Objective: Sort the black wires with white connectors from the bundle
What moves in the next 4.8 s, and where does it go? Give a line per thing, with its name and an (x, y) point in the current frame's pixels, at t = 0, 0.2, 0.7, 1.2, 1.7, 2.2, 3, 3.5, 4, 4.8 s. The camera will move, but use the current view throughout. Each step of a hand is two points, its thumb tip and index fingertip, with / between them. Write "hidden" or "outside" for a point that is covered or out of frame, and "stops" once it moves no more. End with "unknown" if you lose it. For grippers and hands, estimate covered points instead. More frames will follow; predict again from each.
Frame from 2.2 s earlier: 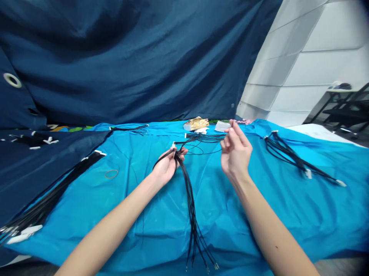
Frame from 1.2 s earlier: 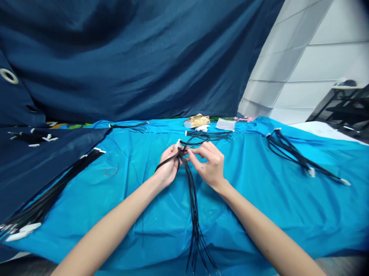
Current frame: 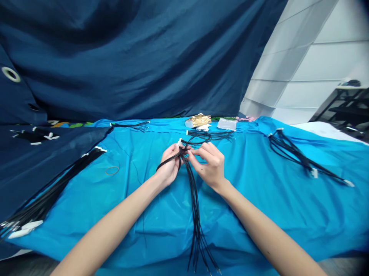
left hand: (183, 144)/(186, 147) (183, 144)/(186, 147) (186, 145)/(187, 149) (188, 147)/(190, 149) (183, 146)/(183, 146) (182, 146)/(184, 146) (183, 148)/(186, 145) (181, 147)/(183, 147) (181, 145)/(182, 147) (178, 139)/(181, 144)
right hand: (191, 152)/(191, 157) (191, 151)/(191, 157) (192, 150)/(192, 152) (192, 152)/(190, 155) (192, 150)/(188, 144) (187, 156)/(183, 154) (187, 156)/(183, 154) (215, 132)/(212, 130) (200, 146)/(196, 145) (194, 148)/(194, 153)

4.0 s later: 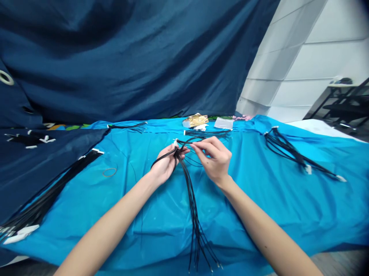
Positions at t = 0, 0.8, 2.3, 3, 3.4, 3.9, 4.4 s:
black wire bundle with white connector: (183, 165) (183, 164) (184, 164) (175, 164) (177, 164) stops
left hand: (178, 145)/(179, 147) (174, 139)/(178, 144) (180, 145)/(182, 146) (173, 144)/(178, 141) (173, 146)/(178, 138) (177, 151)/(186, 141) (178, 151)/(186, 142)
right hand: (196, 146)/(192, 145) (190, 148)/(191, 153) (192, 148)/(186, 140) (183, 158)/(184, 155) (188, 156)/(181, 156) (188, 157)/(184, 160) (188, 158)/(185, 162)

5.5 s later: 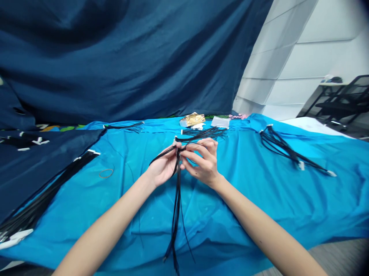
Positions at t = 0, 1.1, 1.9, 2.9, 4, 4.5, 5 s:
left hand: (175, 149)/(180, 143) (171, 143)/(173, 142) (171, 143)/(174, 145) (176, 146)/(178, 146) (177, 146)/(179, 148) stops
right hand: (182, 155)/(181, 155) (191, 149)/(187, 147) (210, 138)/(209, 133) (185, 150)/(185, 153) stops

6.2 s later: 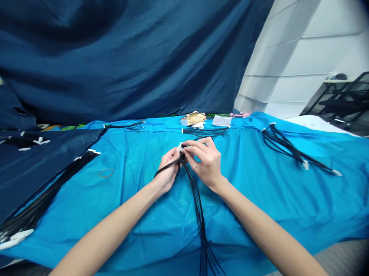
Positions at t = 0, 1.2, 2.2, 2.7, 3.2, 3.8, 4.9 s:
black wire bundle with white connector: (186, 166) (178, 161) (181, 166) (183, 166) stops
left hand: (183, 148)/(185, 151) (165, 140)/(167, 139) (171, 150)/(173, 150) (174, 146)/(176, 150) (176, 144)/(178, 149) (177, 146)/(181, 150) (180, 146)/(183, 152)
right hand: (185, 151)/(183, 152) (184, 153)/(178, 152) (197, 141)/(194, 137) (184, 151)/(185, 155) stops

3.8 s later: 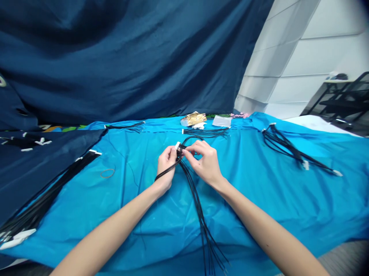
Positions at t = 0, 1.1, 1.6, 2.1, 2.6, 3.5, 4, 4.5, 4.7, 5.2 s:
black wire bundle with white connector: (184, 166) (185, 167) (185, 167) (185, 167) (184, 167) (175, 162) (182, 164) stops
left hand: (178, 146)/(181, 151) (180, 147)/(183, 152) (182, 147)/(185, 151) (181, 147)/(185, 150) (175, 146)/(178, 149) (167, 141)/(169, 141) (173, 144)/(176, 144) (176, 145)/(181, 144) (177, 146)/(181, 145) (172, 145)/(176, 143)
right hand: (185, 150)/(184, 155) (184, 151)/(183, 153) (185, 150)/(184, 154) (184, 151)/(184, 155) (184, 151)/(182, 143) (199, 142)/(194, 130) (183, 158)/(177, 156) (186, 156)/(180, 157) (185, 156)/(179, 157) (186, 152)/(180, 151)

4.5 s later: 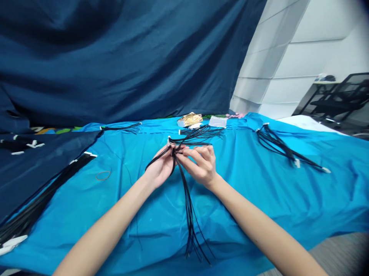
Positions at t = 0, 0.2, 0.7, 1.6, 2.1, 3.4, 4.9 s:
black wire bundle with white connector: (180, 166) (180, 166) (180, 166) (180, 166) (180, 166) (179, 167) (173, 161)
left hand: (172, 146)/(177, 145) (173, 147)/(177, 146) (169, 146)/(172, 144) (168, 150)/(170, 149) (169, 149)/(172, 150) (173, 146)/(176, 151) (159, 140)/(161, 140)
right hand: (182, 157)/(176, 158) (181, 157)/(176, 158) (181, 153)/(176, 152) (181, 153)/(180, 155) (181, 152)/(181, 154) (181, 152)/(182, 154) (185, 151)/(179, 144)

